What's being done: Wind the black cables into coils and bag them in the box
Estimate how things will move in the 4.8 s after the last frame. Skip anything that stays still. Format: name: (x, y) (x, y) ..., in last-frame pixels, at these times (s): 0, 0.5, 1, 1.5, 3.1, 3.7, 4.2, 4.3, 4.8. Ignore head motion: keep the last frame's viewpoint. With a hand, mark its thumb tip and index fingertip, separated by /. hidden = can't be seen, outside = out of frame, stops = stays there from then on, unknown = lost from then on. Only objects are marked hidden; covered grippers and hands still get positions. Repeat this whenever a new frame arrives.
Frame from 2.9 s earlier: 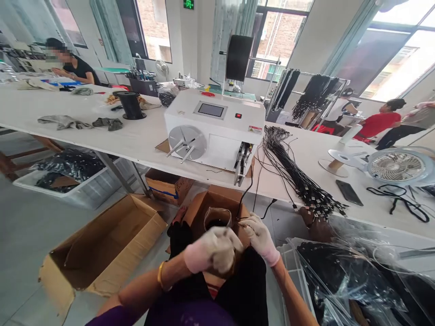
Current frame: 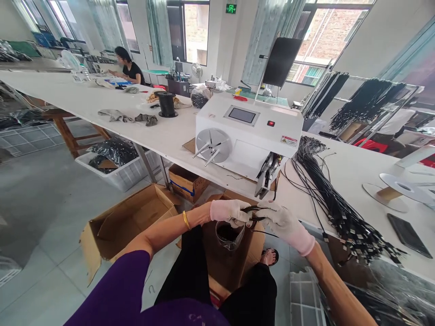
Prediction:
black cable: (251, 213) (266, 181) (272, 171) (269, 173) (235, 248) hidden hidden hidden hidden
black cable: hidden hidden hidden hidden hidden (277, 235) (264, 244) (226, 237) (232, 249)
left hand: (253, 222)/(252, 220) (263, 180)/(265, 181) (263, 172)/(266, 175) (264, 173)/(268, 172) (242, 236)/(243, 240) (269, 236)/(268, 242) (258, 258)/(263, 266) (223, 207)/(229, 198) (230, 246)/(238, 245)
right hand: (263, 216)/(253, 216) (274, 183)/(271, 186) (276, 174)/(273, 175) (274, 172)/(275, 176) (265, 247)/(265, 243) (284, 236)/(282, 239) (265, 249)/(257, 246) (240, 256)/(238, 266) (231, 260)/(229, 263)

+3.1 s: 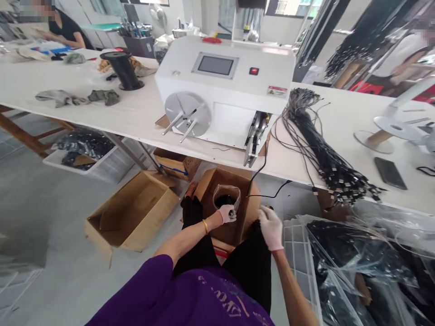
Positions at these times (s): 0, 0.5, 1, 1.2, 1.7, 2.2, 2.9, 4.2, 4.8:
black cable: hidden (270, 197) (255, 212) (215, 213) (223, 223) (219, 226) (233, 203) (238, 185) (253, 149)
left hand: (237, 203)/(239, 207) (262, 200)/(263, 205) (248, 228)/(254, 233) (204, 186)/(212, 174) (218, 223)/(229, 218) (215, 227)/(227, 232) (233, 202)/(228, 211) (239, 186)/(238, 191) (246, 148)/(249, 147)
right hand: (259, 211)/(259, 207) (276, 198)/(275, 200) (257, 215)/(249, 213) (233, 226)/(232, 234) (224, 232)/(223, 234) (224, 222)/(225, 229) (238, 198)/(235, 201) (250, 184)/(242, 178) (262, 149)/(256, 148)

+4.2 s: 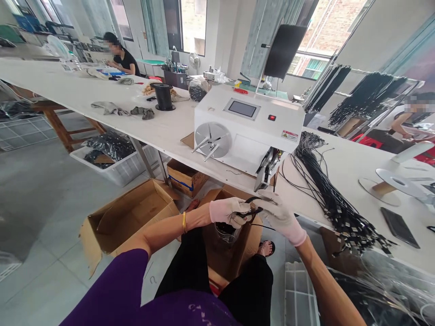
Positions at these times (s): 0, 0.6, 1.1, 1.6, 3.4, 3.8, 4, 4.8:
black cable: (251, 207) (266, 178) (271, 168) (269, 170) (238, 232) hidden hidden hidden
black cable: hidden hidden hidden hidden (302, 184) (312, 180) (292, 201) (245, 234)
left hand: (254, 208)/(251, 213) (259, 176)/(262, 175) (261, 169)/(266, 170) (265, 170)/(268, 169) (247, 229)/(243, 231) (275, 213)/(273, 208) (295, 222)/(296, 212) (238, 236)/(248, 239)
right hand: (262, 209)/(255, 202) (273, 179)/(267, 178) (277, 170)/(273, 169) unknown

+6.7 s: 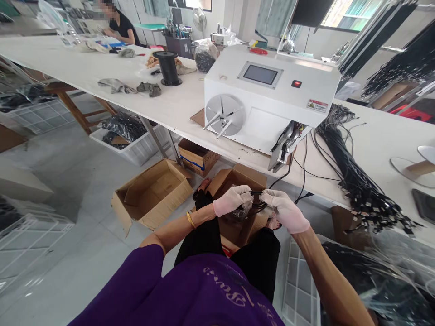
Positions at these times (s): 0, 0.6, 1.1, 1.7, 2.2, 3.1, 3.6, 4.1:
black cable: (256, 199) (256, 196) (267, 188) (288, 148) (286, 147) (260, 196) (249, 223) (244, 206)
left hand: (255, 195)/(250, 200) (258, 199)/(253, 207) (268, 187)/(265, 180) (281, 147)/(283, 148) (276, 146)/(280, 149) (264, 193)/(267, 202) (257, 218)/(255, 219) (253, 203)/(248, 207)
right hand: (261, 195)/(266, 203) (261, 199)/(257, 187) (278, 189)/(268, 188) (295, 149)/(291, 147) (294, 148)/(290, 146) (269, 186)/(264, 181) (249, 227)/(249, 211) (301, 209)/(307, 206)

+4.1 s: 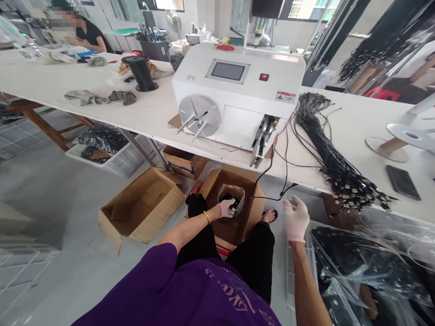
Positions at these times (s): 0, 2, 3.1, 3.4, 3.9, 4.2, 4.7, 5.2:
black cable: (287, 154) (217, 209) (240, 206) (237, 210) (244, 191) (257, 167) (266, 141) (265, 140)
right hand: (285, 200)/(291, 196) (230, 217)/(226, 218) (240, 199)/(248, 205) (237, 199)/(242, 203) (258, 188)/(245, 192) (263, 168)/(257, 169) (273, 140)/(270, 143) (270, 138)/(270, 141)

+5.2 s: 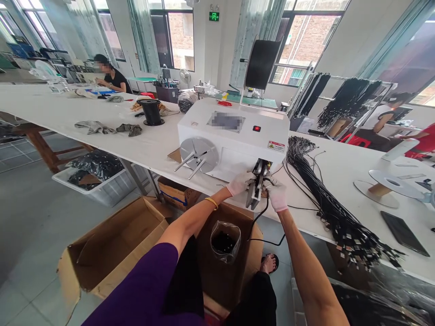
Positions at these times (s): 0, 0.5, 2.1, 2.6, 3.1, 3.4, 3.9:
black cable: (260, 180) (247, 216) hidden hidden hidden hidden hidden
black cable: hidden hidden hidden (309, 212) (224, 237) (230, 262) (209, 251)
left hand: (254, 181)/(254, 183) (241, 209)/(246, 208) unknown
right hand: (264, 180)/(264, 182) (257, 211)/(255, 205) (295, 212)/(293, 208) (315, 196)/(309, 188) unknown

